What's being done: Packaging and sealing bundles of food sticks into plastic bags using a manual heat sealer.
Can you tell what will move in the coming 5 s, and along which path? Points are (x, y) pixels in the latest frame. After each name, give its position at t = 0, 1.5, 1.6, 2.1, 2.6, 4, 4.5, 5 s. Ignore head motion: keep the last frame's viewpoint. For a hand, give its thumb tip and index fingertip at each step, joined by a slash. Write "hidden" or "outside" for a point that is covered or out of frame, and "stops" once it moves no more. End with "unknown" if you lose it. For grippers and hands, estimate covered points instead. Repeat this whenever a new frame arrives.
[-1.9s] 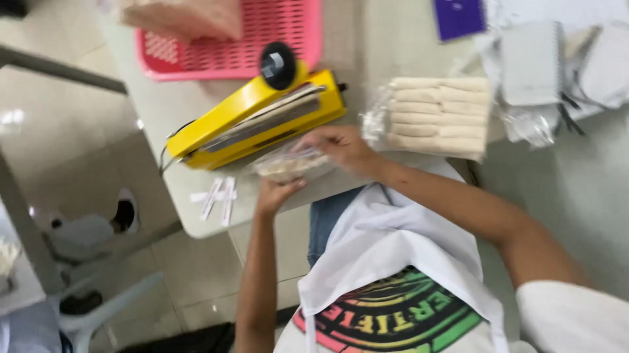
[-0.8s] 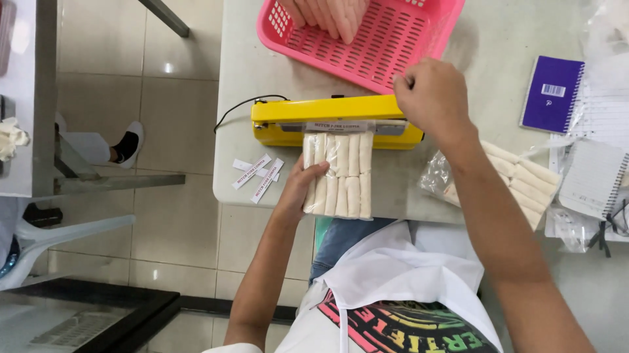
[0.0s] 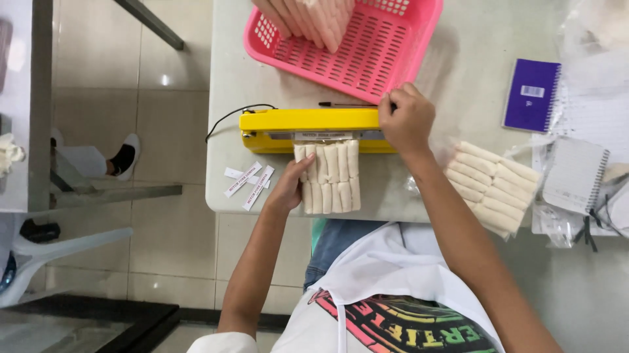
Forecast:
plastic bag of food sticks: (327, 174) (346, 20) stops
plastic bag of food sticks: (489, 186) (510, 188) (469, 197) (375, 203) (377, 204) (372, 208) (324, 166) (323, 163)
left hand: (318, 150)/(323, 155) (390, 182)/(376, 125) (410, 237)/(393, 138) (352, 202)/(357, 195) (361, 222)/(370, 212) (364, 226)/(364, 193) (318, 169)/(313, 148) (315, 168)/(310, 146)
right hand: (386, 96)/(393, 113) (549, 226)/(546, 207) (533, 230)/(519, 212) (386, 220)/(395, 172) (381, 203)/(378, 198) (394, 172)/(393, 173) (361, 87)/(357, 93) (382, 88)/(399, 105)

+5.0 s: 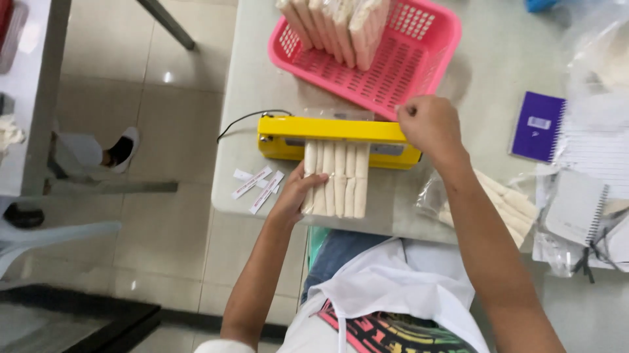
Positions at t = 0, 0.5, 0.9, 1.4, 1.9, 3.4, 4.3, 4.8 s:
plastic bag of food sticks: (336, 175) (335, 175) (334, 174) (363, 206) (350, 210) (381, 211) (356, 201) (347, 188)
white printed paper label: (266, 192) (266, 192) (266, 192) (266, 192) (267, 188) (383, 210) (362, 162) (351, 142)
left hand: (327, 178)/(322, 157) (328, 176)/(323, 155) (326, 174)/(321, 157) (349, 224)/(352, 198) (265, 206)/(251, 204) (374, 210)/(376, 211) (361, 189)/(353, 184) (340, 163)/(344, 161)
right hand: (397, 107)/(412, 125) (408, 115)/(414, 131) (408, 111)/(413, 130) (399, 197)/(395, 203) (381, 213)/(379, 212) (386, 213)/(384, 205) (390, 150)/(392, 153) (376, 98)/(393, 103)

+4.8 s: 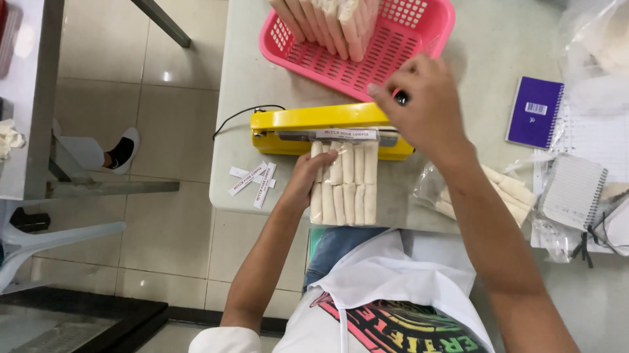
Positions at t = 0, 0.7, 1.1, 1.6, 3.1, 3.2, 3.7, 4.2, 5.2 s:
plastic bag of food sticks: (344, 179) (342, 182) (343, 179) (334, 182) (372, 36) stops
plastic bag of food sticks: (496, 196) (496, 196) (496, 196) (496, 196) (393, 191) (386, 193) (381, 187) (378, 188) (381, 181)
left hand: (335, 154)/(340, 153) (340, 155)/(339, 159) (342, 152)/(339, 158) (337, 167)/(324, 162) (380, 209)/(382, 190) (373, 208)/(376, 190) (364, 205)/(364, 185) (362, 196)/(365, 188) (350, 185)/(352, 193)
right hand: (368, 87)/(386, 91) (396, 106)/(402, 121) (394, 107)/(399, 120) (416, 144)/(438, 120) (434, 206)/(430, 204) (425, 201)/(423, 200) (421, 212)/(436, 176) (413, 191)/(405, 190) (380, 211)/(376, 194)

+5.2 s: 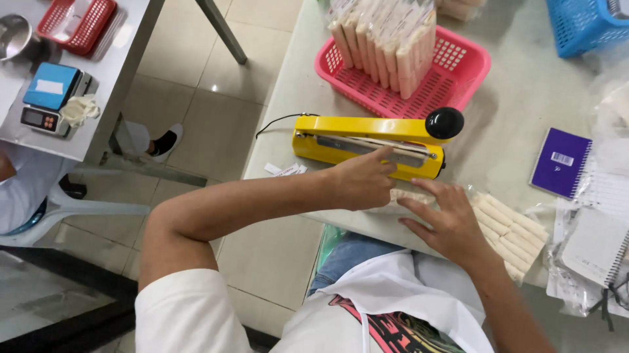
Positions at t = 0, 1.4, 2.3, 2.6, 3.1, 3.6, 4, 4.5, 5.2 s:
plastic bag of food sticks: (403, 200) (399, 200) (404, 201) (404, 199) (398, 198) (402, 219) (361, 180) (358, 177) (357, 175)
left hand: (377, 190)/(378, 197) (362, 194)/(371, 201) (366, 207)/(372, 200) (378, 202)/(372, 196) (381, 192)/(388, 188) (398, 234)/(399, 207) (356, 185)/(352, 165) (353, 178)/(349, 159) (352, 175)/(350, 165)
right hand: (402, 215)/(401, 197) (421, 211)/(416, 200) (433, 205)/(439, 207) (422, 214)/(451, 191) (411, 201)/(409, 197) (433, 186)/(430, 188) (446, 116)/(442, 123) (428, 131)/(435, 145) (433, 129)/(434, 142)

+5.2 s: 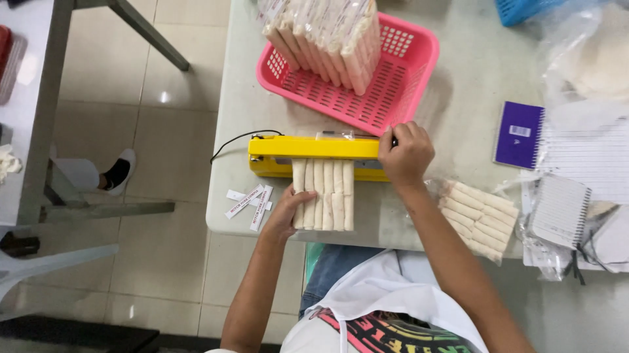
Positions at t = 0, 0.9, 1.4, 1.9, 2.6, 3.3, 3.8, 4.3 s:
plastic bag of food sticks: (323, 190) (347, 226) (347, 220) (347, 219) (356, 225) (364, 224) (366, 225) (354, 222)
white printed paper label: (260, 208) (260, 208) (250, 207) (249, 229) (356, 230) hidden hidden (365, 219)
left hand: (318, 192)/(315, 180) (295, 220)/(288, 203) (257, 223)/(245, 213) (252, 241)/(243, 241) (344, 213)/(345, 216) (360, 223)/(356, 224) (351, 223)/(357, 224) (356, 240)/(358, 216)
right hand: (391, 129)/(395, 142) (368, 232)/(370, 232) (371, 221)/(370, 222) (372, 220)/(370, 219) (380, 224)/(373, 219) (383, 227)/(376, 215) (395, 222)/(379, 220) (399, 209)/(384, 213)

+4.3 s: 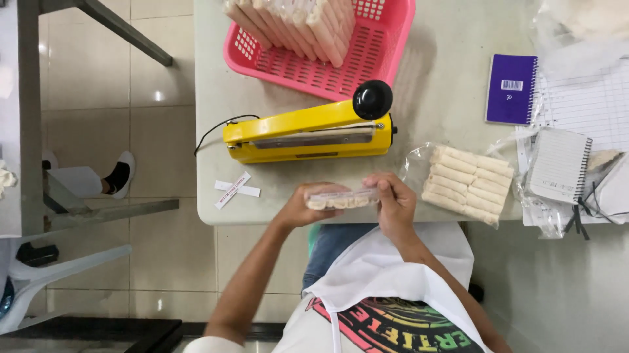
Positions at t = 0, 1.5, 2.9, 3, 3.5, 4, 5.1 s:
plastic bag of food sticks: (342, 199) (317, 180) (347, 33) stops
plastic bag of food sticks: (467, 183) (467, 183) (457, 194) (413, 204) (370, 205) (381, 204) (303, 174)
white printed paper label: (346, 194) (316, 140) hidden hidden hidden hidden hidden
left hand: (343, 216)/(344, 192) (315, 157)/(310, 159) (420, 230)/(395, 146) (408, 223)/(401, 164) (346, 202)/(366, 202) (382, 223)/(387, 202) (294, 163)/(294, 157)
right hand: (382, 181)/(368, 186) (363, 96)/(370, 110) (532, 213)/(507, 213) (472, 204)/(457, 208) (395, 212)/(394, 208) (405, 199)/(401, 199) (367, 108)/(375, 118)

